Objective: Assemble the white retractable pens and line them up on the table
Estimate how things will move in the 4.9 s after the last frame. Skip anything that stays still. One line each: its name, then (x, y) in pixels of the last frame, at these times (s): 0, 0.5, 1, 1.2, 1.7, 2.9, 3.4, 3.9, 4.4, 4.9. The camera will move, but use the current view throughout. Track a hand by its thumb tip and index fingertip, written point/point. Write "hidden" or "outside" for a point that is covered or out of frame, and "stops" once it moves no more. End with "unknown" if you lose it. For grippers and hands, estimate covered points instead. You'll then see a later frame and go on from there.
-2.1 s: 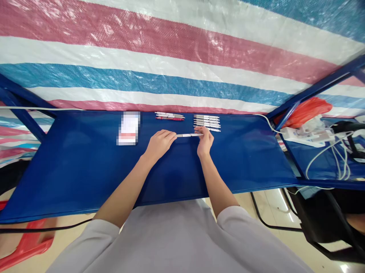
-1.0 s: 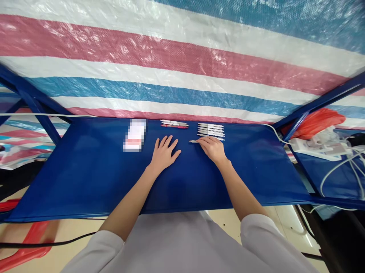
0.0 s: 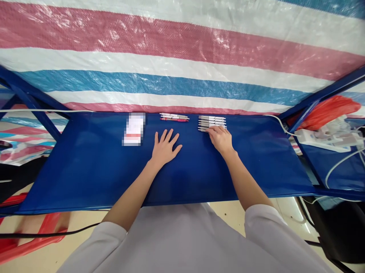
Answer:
red pen grip section: (167, 119) (167, 119) (167, 119) (167, 119) (167, 119) (173, 121) (175, 126) (173, 145) (178, 145) (176, 144)
red pen upper barrel: (181, 120) (181, 120) (181, 120) (181, 120) (181, 120) (182, 121) (184, 124) (183, 134) stops
right hand: (211, 132)/(206, 131) (210, 132)/(203, 131) (193, 134)/(188, 130) (181, 138)/(180, 132) (179, 141)/(178, 133) unknown

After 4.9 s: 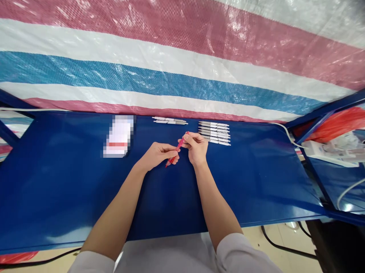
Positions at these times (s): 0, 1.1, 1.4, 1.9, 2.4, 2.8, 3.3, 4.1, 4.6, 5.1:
left hand: (178, 153)/(180, 154) (179, 152)/(181, 152) (181, 151)/(180, 145) (181, 155)/(182, 152) (182, 157)/(182, 158) (180, 153)/(182, 153) (181, 151)/(182, 146) (181, 152)/(183, 153) stops

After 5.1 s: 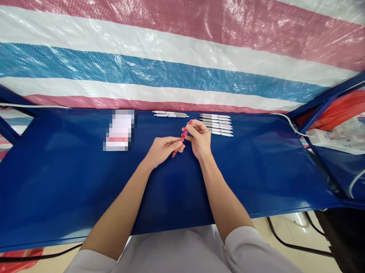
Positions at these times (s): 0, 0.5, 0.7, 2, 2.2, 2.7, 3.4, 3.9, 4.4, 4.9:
red pen grip section: (177, 149) (177, 143) (176, 140) (177, 145) (176, 143) (177, 141) stops
left hand: (183, 143)/(184, 141) (182, 142)/(182, 137) (180, 140)/(180, 137) (183, 142)/(181, 139) (182, 143)/(180, 139) (181, 140)/(181, 136) stops

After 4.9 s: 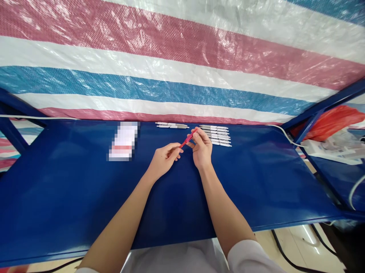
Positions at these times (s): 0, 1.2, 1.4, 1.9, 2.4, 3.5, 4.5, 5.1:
red pen upper barrel: (190, 137) (205, 132) (204, 142) (201, 145) hidden (211, 146) stops
red ink refill: hidden (175, 135) (176, 136) (176, 135) (177, 137) (185, 145) (198, 139) (188, 146)
left hand: (181, 149)/(183, 147) (176, 145)/(176, 142) (178, 146)/(177, 143) (178, 146)/(178, 142) (180, 147)/(178, 143) (179, 151)/(180, 147) (179, 153)/(182, 147) (175, 145)/(170, 141)
right hand: (194, 134)/(195, 129) (208, 129)/(210, 123) (202, 143)/(198, 139) (203, 145)/(199, 145) (204, 144)/(196, 144) (189, 140)/(186, 138) (205, 135)/(203, 128) (191, 139)/(190, 135)

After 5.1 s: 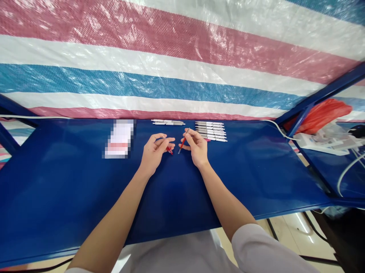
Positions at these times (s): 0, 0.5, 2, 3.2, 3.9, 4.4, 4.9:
red ink refill: (184, 141) (183, 141) (185, 140) (186, 138) (183, 135) (180, 129) (174, 137)
left hand: (170, 140)/(166, 137) (171, 143)/(166, 139) (167, 140)/(163, 135) (166, 140)/(161, 135) (173, 146)/(172, 140) stops
right hand: (187, 135)/(185, 130) (186, 135)/(185, 133) (188, 136)/(187, 134) (192, 132)/(192, 128) (190, 127)/(192, 125) (187, 120)/(190, 118) (177, 131)/(179, 129)

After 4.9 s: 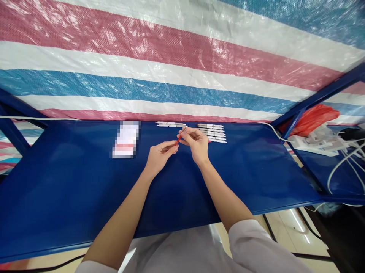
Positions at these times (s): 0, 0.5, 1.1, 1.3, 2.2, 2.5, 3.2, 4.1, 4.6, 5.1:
red pen upper barrel: (209, 142) (209, 142) (209, 142) (203, 142) (200, 145) (199, 144) (190, 139) (191, 120) (191, 118) (181, 132)
right hand: (182, 132)/(184, 131) (182, 134)/(183, 133) (199, 137)/(195, 133) (204, 142)/(198, 140) (200, 143)/(195, 143) (199, 143)/(193, 143) (189, 137)/(189, 130) (193, 118)/(197, 113) (192, 119)/(196, 114) (183, 130)/(186, 126)

